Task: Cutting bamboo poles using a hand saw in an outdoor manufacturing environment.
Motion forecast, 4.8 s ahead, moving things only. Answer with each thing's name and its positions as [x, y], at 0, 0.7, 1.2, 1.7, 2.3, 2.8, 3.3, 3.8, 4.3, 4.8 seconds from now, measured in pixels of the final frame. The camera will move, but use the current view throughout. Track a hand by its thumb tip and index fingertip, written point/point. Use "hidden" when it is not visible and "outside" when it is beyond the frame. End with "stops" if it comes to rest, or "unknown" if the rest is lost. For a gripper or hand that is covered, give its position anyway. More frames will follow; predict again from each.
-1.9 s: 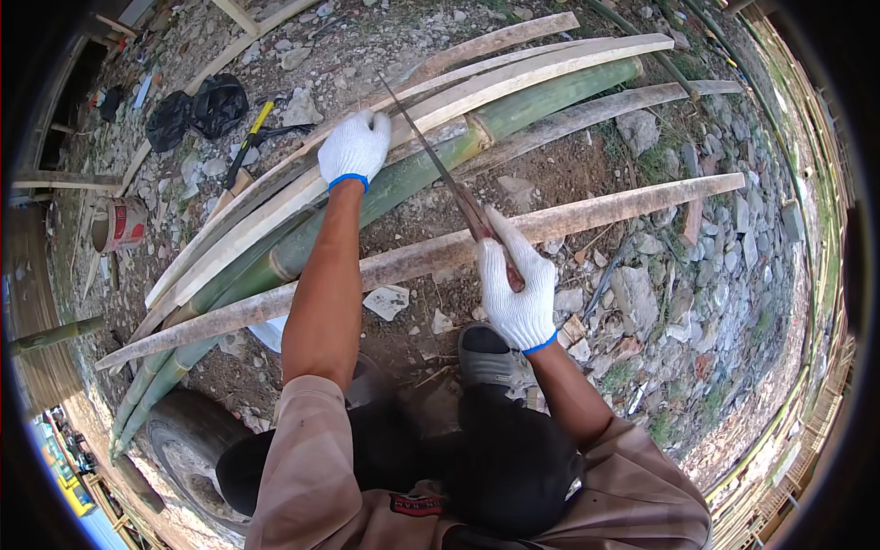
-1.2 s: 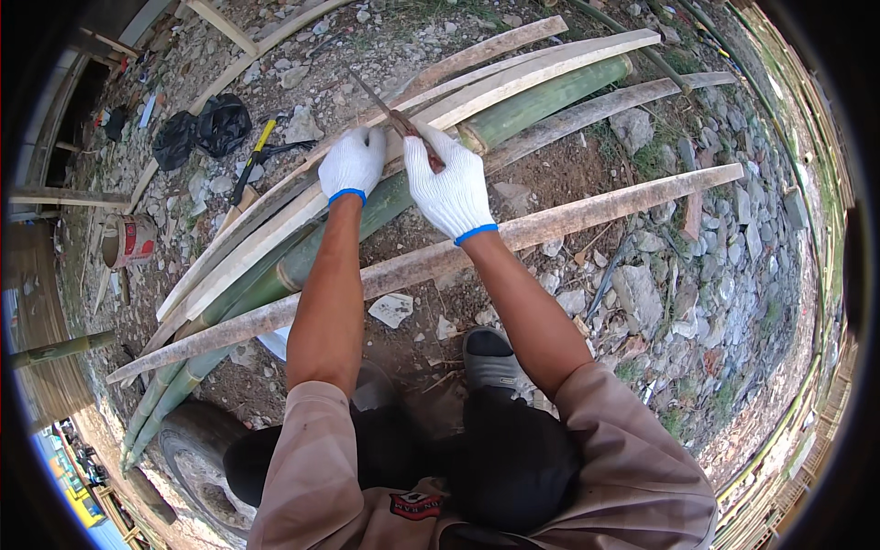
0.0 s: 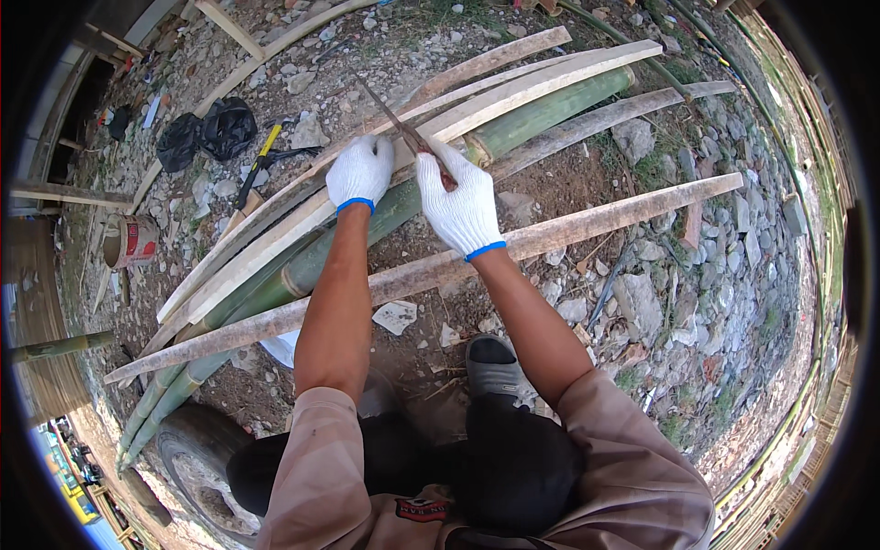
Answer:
hand saw: [410, 135] [403, 136] [402, 131] [450, 101] [439, 194] [454, 232] [447, 220] [445, 216] [456, 240] [459, 242]
pale wooden batten: [520, 88] [517, 92] [525, 91] [542, 87] [517, 89] [526, 104] [532, 102] [518, 105] stops
pale wooden batten with a knot: [275, 238] [273, 240] [274, 243] [275, 255] [274, 269] [276, 245] [282, 243] [277, 243] [280, 242] [282, 236]
left hand: [383, 134]/[374, 144] [382, 143]/[373, 153] [381, 147]/[375, 156] [384, 157]/[374, 160] [403, 182]/[377, 157] [394, 146]/[381, 157] [398, 147]/[382, 164] [395, 149]/[378, 163] stops
right hand: [424, 159]/[430, 143] [425, 169]/[431, 151] [414, 152]/[418, 140] [488, 150]/[497, 106] [475, 249]/[483, 209] [481, 297]/[493, 252] [467, 283]/[478, 241] [474, 281]/[486, 241] [473, 299]/[487, 257] [478, 304]/[492, 260]

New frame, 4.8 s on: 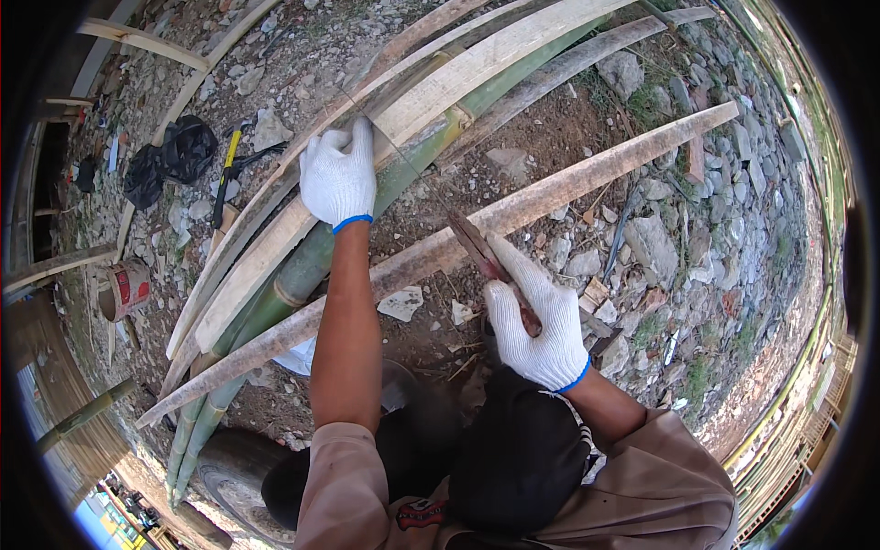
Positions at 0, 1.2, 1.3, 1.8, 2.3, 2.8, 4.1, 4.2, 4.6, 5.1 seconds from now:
hand saw: [455, 220] [377, 136] [400, 175] [411, 186] [416, 196] [429, 205] [377, 118] [402, 158] [378, 119] [382, 119]
pale wooden batten: [495, 54] [478, 65] [472, 66] [472, 63] [470, 61] [471, 62] [500, 42] [486, 46] [500, 40] [505, 40]
right hand: [488, 286]/[495, 233] [400, 196]/[411, 154] [429, 242]/[437, 196] [445, 257]/[450, 209] [456, 279]/[463, 224] [468, 278]/[475, 225] [389, 146]/[394, 129] [429, 200]/[432, 165] [387, 145]/[393, 123] [396, 146]/[398, 130]

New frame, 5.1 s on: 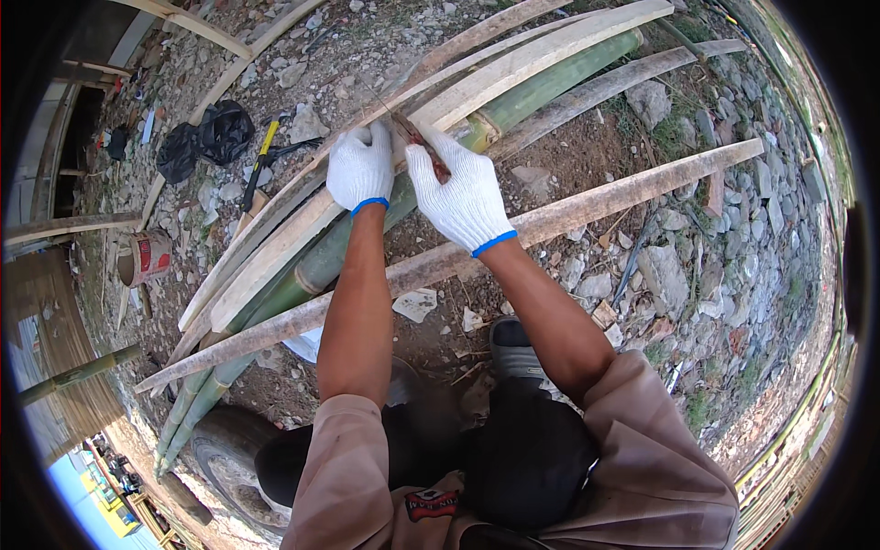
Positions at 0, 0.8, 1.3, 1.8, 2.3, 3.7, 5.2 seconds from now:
hand saw: [404, 128] [434, 173] [418, 155] [404, 138] [393, 129] [398, 134] [417, 142]
pale wooden batten: [529, 59] [501, 64] [498, 68] [486, 63] [496, 57] [496, 50] [505, 40]
pale wooden batten with a knot: [283, 245] [274, 245] [279, 244] [275, 248] [278, 245] [280, 243] [300, 235]
right hand: [415, 155]/[419, 139] [454, 215]/[462, 180] [433, 192]/[436, 166] [419, 166]/[422, 152] [410, 153]/[414, 134] [426, 168]/[430, 145] [448, 178]/[457, 150]

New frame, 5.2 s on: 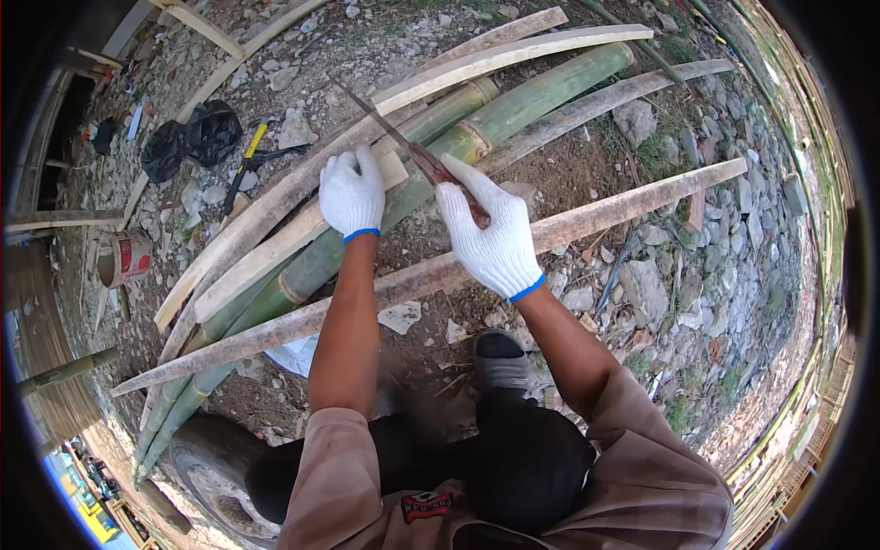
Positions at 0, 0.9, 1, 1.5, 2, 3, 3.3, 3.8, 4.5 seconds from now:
hand saw: [417, 153] [650, 284] [648, 279] [640, 290] stops
pale wooden batten: [509, 55] [508, 51] [497, 51] [468, 73] [379, 305] [322, 262] [337, 100] [427, 46] [450, 73]
pale wooden batten with a knot: [286, 241] [255, 239] [255, 239] [255, 239] [255, 239] [255, 239] [255, 239] [255, 239] [272, 316]
left hand: [363, 147]/[358, 168] [409, 86]/[388, 98] [397, 92]/[381, 100] [431, 93]/[411, 90] [283, 390]/[277, 361] [208, 375]/[210, 348] [232, 372]/[232, 354] [251, 345]/[242, 333] [230, 371]/[228, 355]
right hand: [444, 189]/[452, 162] [599, 309]/[630, 294] [597, 297]/[631, 282] [620, 211]/[651, 185] [575, 184]/[586, 117] [459, 230]/[434, 185] [443, 133]/[464, 96] [470, 87]/[493, 62] [357, 289]/[373, 261]

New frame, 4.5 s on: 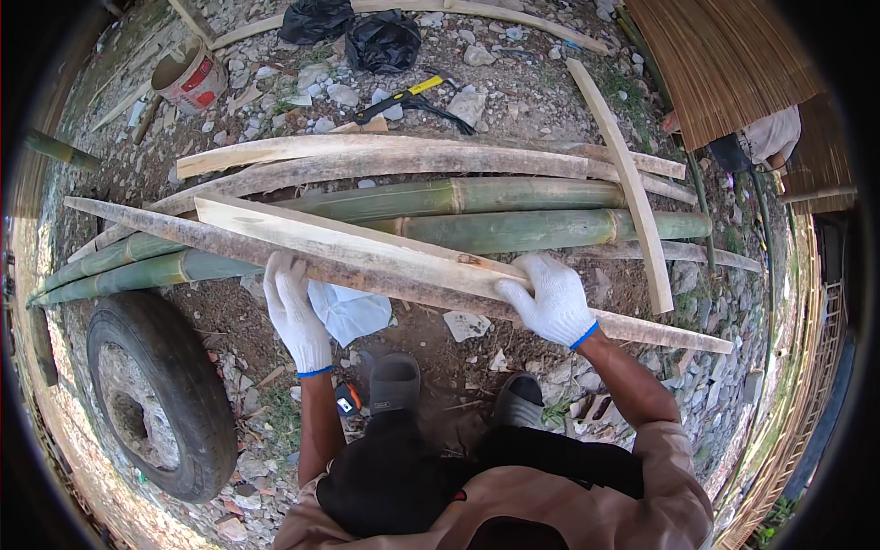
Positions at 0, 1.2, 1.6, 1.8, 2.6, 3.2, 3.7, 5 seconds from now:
pale wooden batten: [627, 172] [627, 172] [627, 172] [627, 172] [595, 164] [688, 223] [654, 207] [659, 211]
pale wooden batten with a knot: [364, 249] [354, 311] stops
long tan wooden plank: [413, 144] [474, 150] [467, 136] [475, 128] [441, 118] [319, 55] [302, 18] [387, 124]
left hand: [282, 272]/[280, 252] [373, 159]/[353, 132] [380, 140]/[350, 116] [371, 139]/[343, 116] [275, 127]/[265, 108] unknown
right hand: [501, 282]/[519, 269] [500, 217]/[516, 215] [497, 217]/[514, 213] [501, 219]/[518, 214] [604, 228]/[628, 213] [678, 280]/[692, 272] [644, 243]/[658, 233] [633, 261]/[650, 246]

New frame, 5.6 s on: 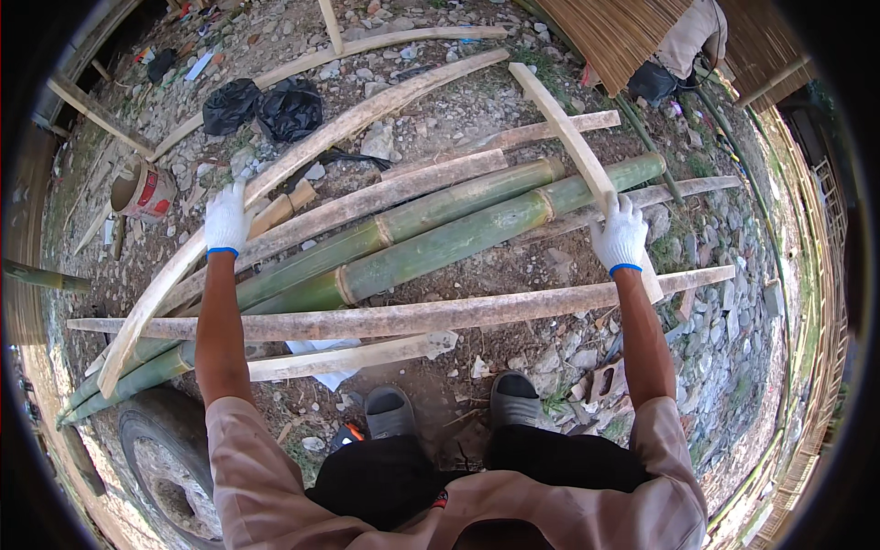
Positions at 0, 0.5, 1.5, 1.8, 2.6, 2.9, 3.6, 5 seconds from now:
pale wooden batten: [591, 168] [579, 150] [562, 134] [557, 128] [587, 166] [586, 159] [577, 153] [545, 122]
long tan wooden plank: [282, 168] [271, 154] [258, 158] [271, 149] stops
weathered grey wooden plank: [319, 220] [319, 220] [319, 220] [319, 220] [319, 220] [319, 220] [264, 190] [327, 243]
short pointed wooden stake: [272, 216] [272, 216] [272, 216] [227, 256] [232, 135] [362, 95] [285, 229] [285, 229]
left hand: [255, 208]/[242, 178] [257, 194]/[243, 181] [270, 199]/[248, 192] [274, 237]/[259, 216] outside [359, 102]/[359, 76] [276, 205]/[262, 179] [500, 215]/[486, 191]
right hand: [597, 220]/[611, 193] [606, 224]/[619, 194] [617, 219]/[627, 192] [614, 216]/[623, 188] [602, 215]/[614, 188] [600, 219]/[615, 193] [605, 215]/[615, 193] [627, 183]/[644, 163]

